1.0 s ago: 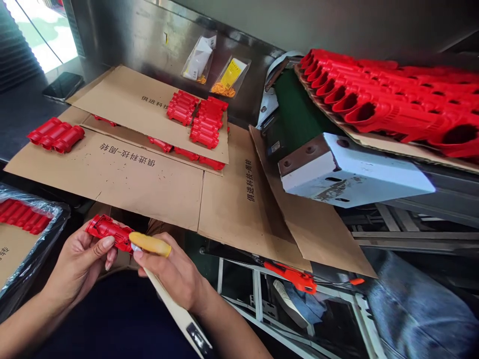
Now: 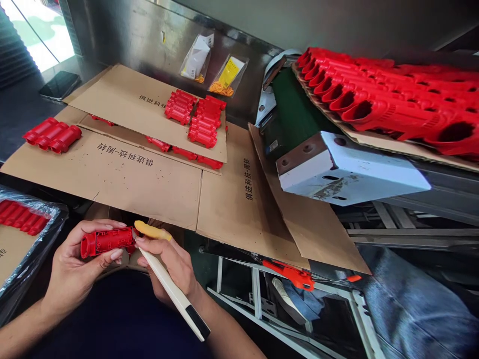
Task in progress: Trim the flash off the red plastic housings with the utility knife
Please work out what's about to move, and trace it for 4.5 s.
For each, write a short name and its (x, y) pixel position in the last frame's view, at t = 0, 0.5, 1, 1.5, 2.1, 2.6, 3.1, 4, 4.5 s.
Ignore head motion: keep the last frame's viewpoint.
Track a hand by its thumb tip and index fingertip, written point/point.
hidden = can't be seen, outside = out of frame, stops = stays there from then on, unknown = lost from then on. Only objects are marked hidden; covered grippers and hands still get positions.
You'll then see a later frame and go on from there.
white utility knife: (174, 290) (196, 265) (200, 251) (212, 238) (220, 232) (195, 198) (215, 229) (182, 253) (171, 266)
red plastic housing: (108, 240) (112, 236) (83, 160) (76, 143) stops
red plastic housing: (177, 116) (177, 116) (177, 116) (177, 116) (168, 128) (158, 196) (160, 217) (131, 227) (110, 217)
left hand: (125, 246)/(113, 232) (117, 239)/(113, 220) (96, 173)/(90, 166) (97, 132)/(72, 110) (166, 131)/(163, 130) (141, 190)/(145, 182) (152, 222)/(156, 208) (111, 232)/(114, 227) (111, 213)/(115, 206)
right hand: (142, 255)/(134, 240) (171, 232)/(167, 222) (175, 225)/(172, 215) (188, 212)/(184, 204) (197, 210)/(186, 210) (169, 198)/(167, 194) (183, 221)/(179, 216) (151, 232)/(149, 244) (129, 251)/(127, 246)

